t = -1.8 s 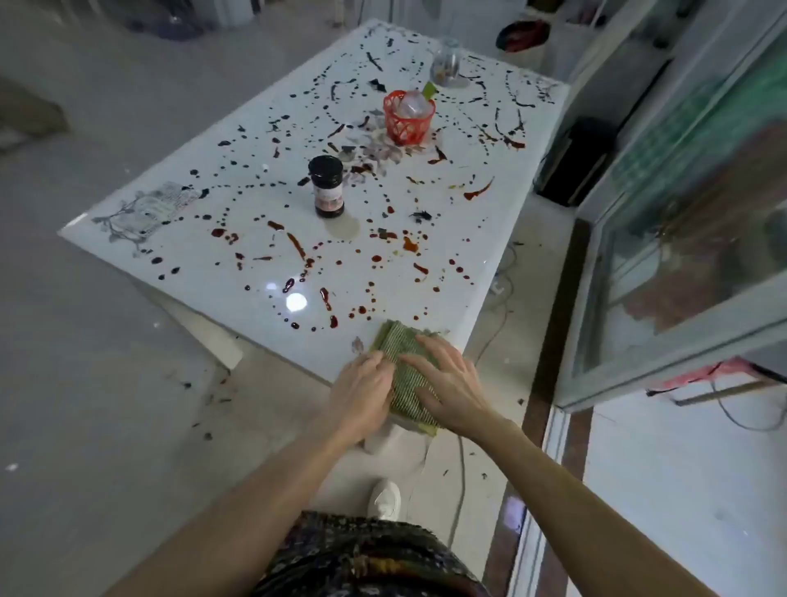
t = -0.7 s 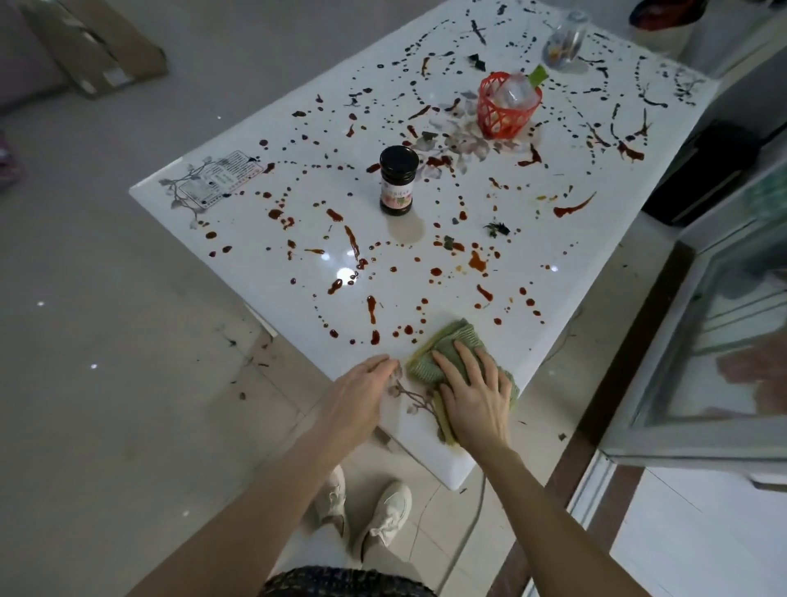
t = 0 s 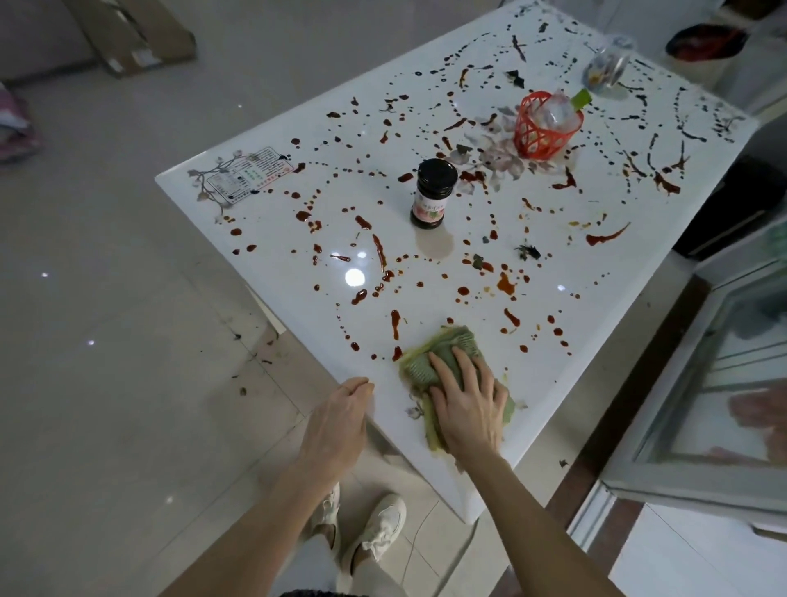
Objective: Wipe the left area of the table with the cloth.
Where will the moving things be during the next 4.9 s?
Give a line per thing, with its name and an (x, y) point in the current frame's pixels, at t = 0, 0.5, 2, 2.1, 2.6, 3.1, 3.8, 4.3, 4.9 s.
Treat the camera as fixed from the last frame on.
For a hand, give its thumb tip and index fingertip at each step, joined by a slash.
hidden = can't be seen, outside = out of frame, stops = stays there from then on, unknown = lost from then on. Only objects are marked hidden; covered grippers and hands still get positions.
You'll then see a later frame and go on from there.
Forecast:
green cleaning cloth: (453, 382) (406, 372) (362, 326) (364, 317) (361, 320) (359, 272) (387, 285) (378, 311) (400, 340)
left hand: (362, 404)/(372, 373) (339, 386)/(350, 364) (297, 345)/(308, 325) (295, 344)/(306, 322) (295, 320)/(302, 307) (284, 319)/(300, 295) (296, 325)/(314, 305) (305, 329)/(315, 306) (312, 322)/(313, 286)
right hand: (434, 386)/(436, 360) (374, 390)/(369, 359) (336, 339)/(331, 311) (343, 321)/(339, 300) (340, 330)/(338, 295) (339, 259)/(347, 235) (366, 281)/(373, 261) (356, 320)/(356, 289) (376, 344)/(377, 316)

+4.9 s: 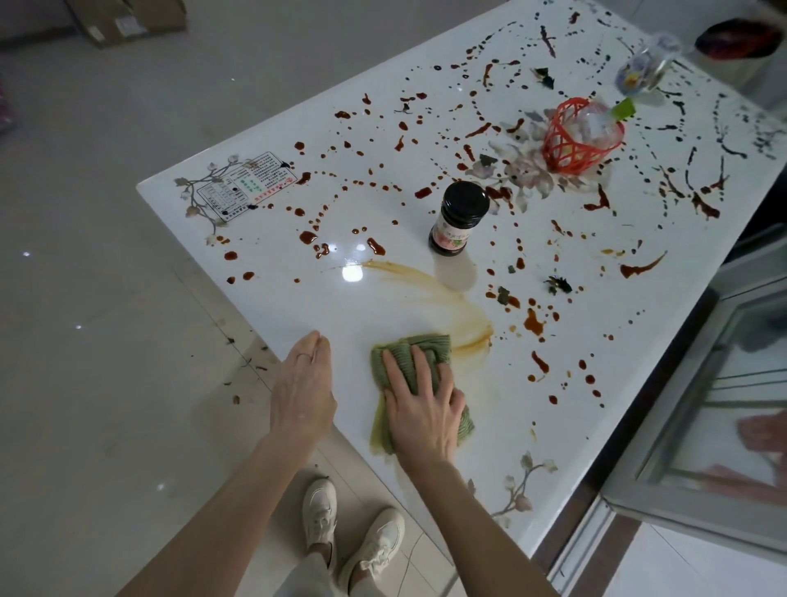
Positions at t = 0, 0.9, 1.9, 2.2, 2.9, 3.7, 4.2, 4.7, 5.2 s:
green cleaning cloth: (417, 389) (469, 420) (504, 486) (538, 400) (496, 360) (431, 350) (376, 288) (378, 279) (386, 284)
left hand: (319, 371)/(320, 328) (394, 430)/(387, 381) (439, 435)/(393, 384) (439, 434)/(392, 383) (432, 431)/(392, 380) (339, 373)/(346, 342) (334, 359)/(326, 313) (342, 350)/(334, 311) (343, 348)/(333, 309)
right hand: (390, 393)/(391, 360) (443, 422)/(449, 390) (489, 516)/(477, 473) (520, 418)/(510, 385) (474, 360)/(465, 330) (409, 372)/(408, 333) (348, 286)/(351, 252) (359, 266)/(380, 234) (372, 262)/(401, 241)

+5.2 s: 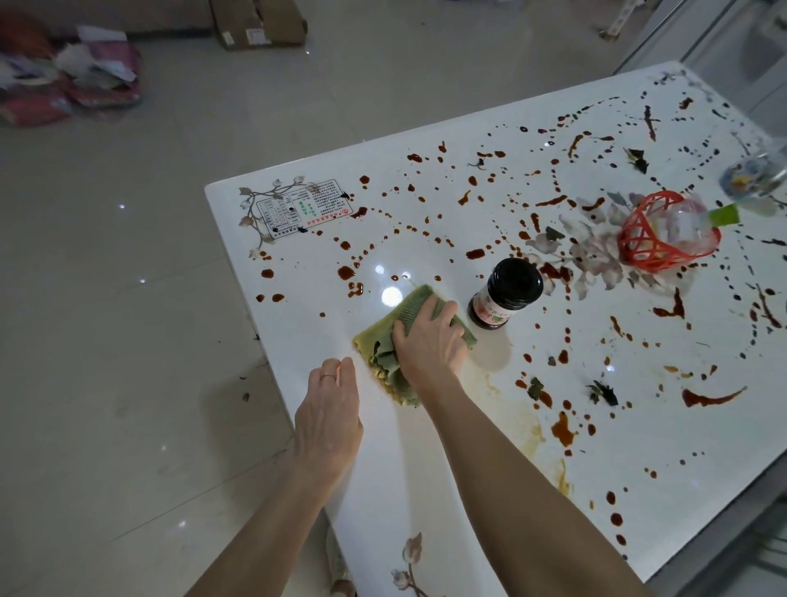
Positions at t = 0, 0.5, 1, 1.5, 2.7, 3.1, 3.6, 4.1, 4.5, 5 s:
green cleaning cloth: (411, 342) (406, 335) (422, 341) (439, 368) (477, 418) (497, 462) (508, 493) (531, 501) (566, 508) (581, 528)
left hand: (346, 401)/(348, 357) (351, 410)/(348, 368) (355, 405)/(352, 367) (370, 394)/(373, 354) (377, 391)/(373, 349) (385, 431)/(396, 393) (405, 460)/(416, 427) (415, 508)/(425, 463) (442, 534)/(432, 471) (457, 540)/(432, 474)
right hand: (402, 316)/(438, 300) (397, 315)/(425, 283) (405, 324)/(428, 295) (430, 361)/(441, 327) (439, 414)/(457, 367) (460, 460)/(468, 402) (475, 499)/(475, 435) (501, 517)/(484, 456) (544, 531)/(517, 483) (561, 559)/(538, 508)

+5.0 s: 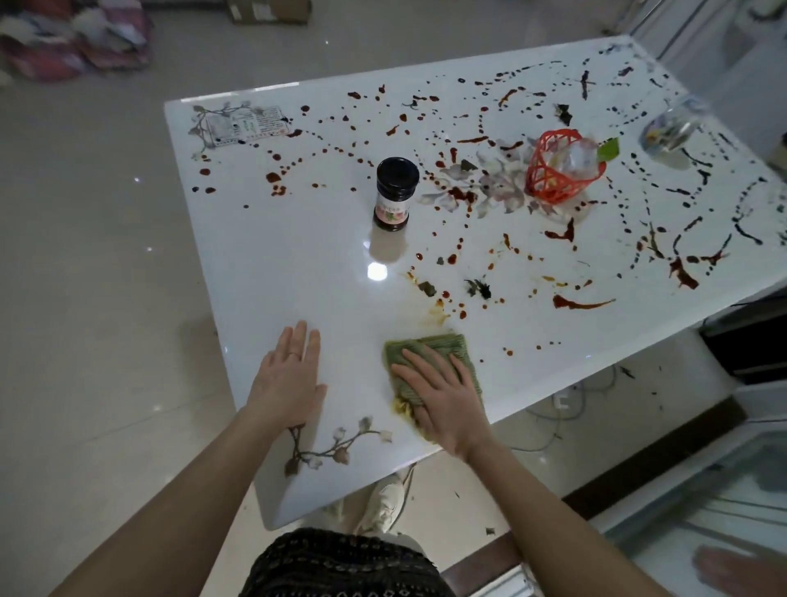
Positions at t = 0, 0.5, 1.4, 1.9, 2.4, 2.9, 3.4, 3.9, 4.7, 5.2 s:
green cleaning cloth: (432, 379) (445, 371) (485, 349) (515, 334) (480, 331) (423, 332) (444, 322) (452, 283) (459, 270) (460, 244)
left hand: (324, 377)/(311, 325) (325, 374)/(310, 322) (383, 381)/(347, 341) (384, 387)/(346, 340) (387, 383)/(348, 337) (389, 381)/(348, 335) (389, 381)/(348, 335) (391, 380)/(349, 336) (421, 318)/(382, 262) (422, 320)/(385, 267)
right hand: (411, 402)/(399, 362) (414, 386)/(428, 338) (476, 365)/(460, 337) (505, 350)/(488, 325) (473, 351)/(452, 324) (399, 348)/(380, 322) (414, 332)/(404, 303) (430, 282)/(425, 256) (434, 275)/(431, 242) (438, 231)/(449, 200)

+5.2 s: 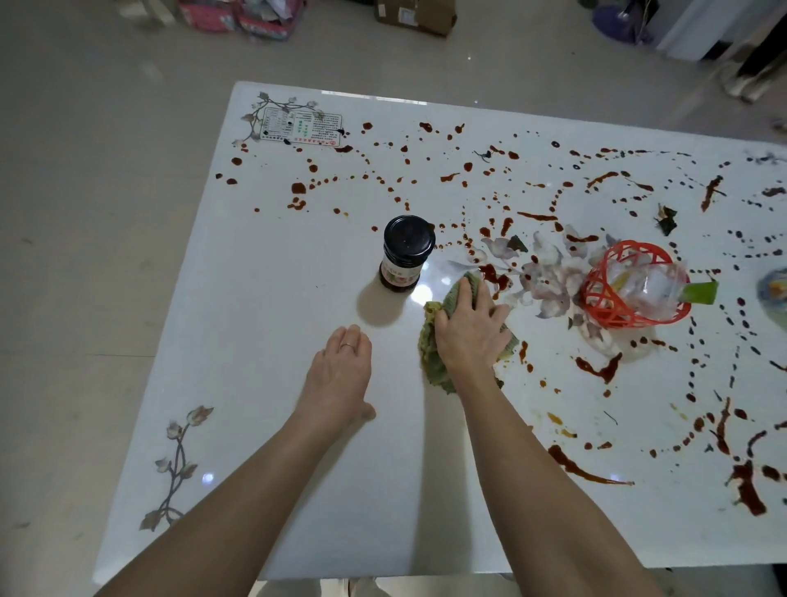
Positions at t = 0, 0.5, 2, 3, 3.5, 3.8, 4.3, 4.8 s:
green cleaning cloth: (465, 334) (486, 354) (469, 450) (534, 492) (575, 459) (505, 444) (511, 434) (500, 394)
left hand: (377, 408)/(362, 331) (380, 407)/(363, 327) (380, 440)/(373, 375) (391, 447)/(374, 379) (394, 447)/(374, 380) (398, 446)/(376, 378) stops
right hand: (445, 310)/(472, 279) (469, 331)/(493, 300) (437, 459)/(436, 414) (492, 492)/(492, 449) (541, 455)/(531, 418) (469, 452)/(460, 415) (470, 440)/(470, 398) (457, 394)/(473, 356)

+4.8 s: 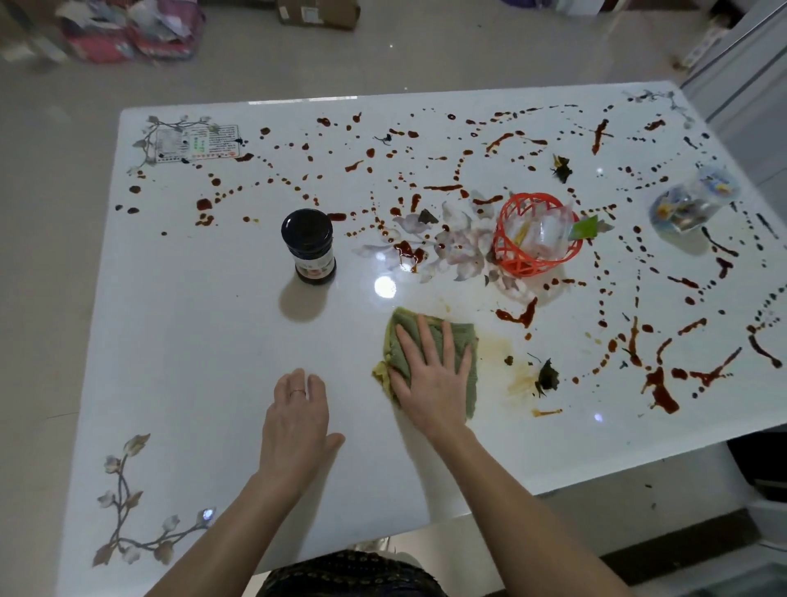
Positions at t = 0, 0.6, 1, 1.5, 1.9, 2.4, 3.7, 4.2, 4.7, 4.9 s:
green cleaning cloth: (428, 358) (422, 343) (418, 364) (427, 329) (409, 350) (419, 351) (433, 285) (444, 271) (450, 265) (454, 271)
left hand: (345, 427)/(312, 372) (347, 426)/(316, 375) (344, 437)/(317, 389) (346, 421)/(321, 376) (325, 403)/(321, 365) (359, 361)/(347, 309) (378, 372)/(363, 314) (389, 326)/(375, 274) stops
right hand: (388, 367)/(400, 329) (387, 346)/(396, 311) (381, 371)/(391, 336) (397, 331)/(402, 300) (377, 364)/(378, 325) (389, 362)/(398, 328) (409, 282)/(425, 263) (416, 256)/(446, 243) (426, 248)/(461, 227) (432, 256)/(465, 236)

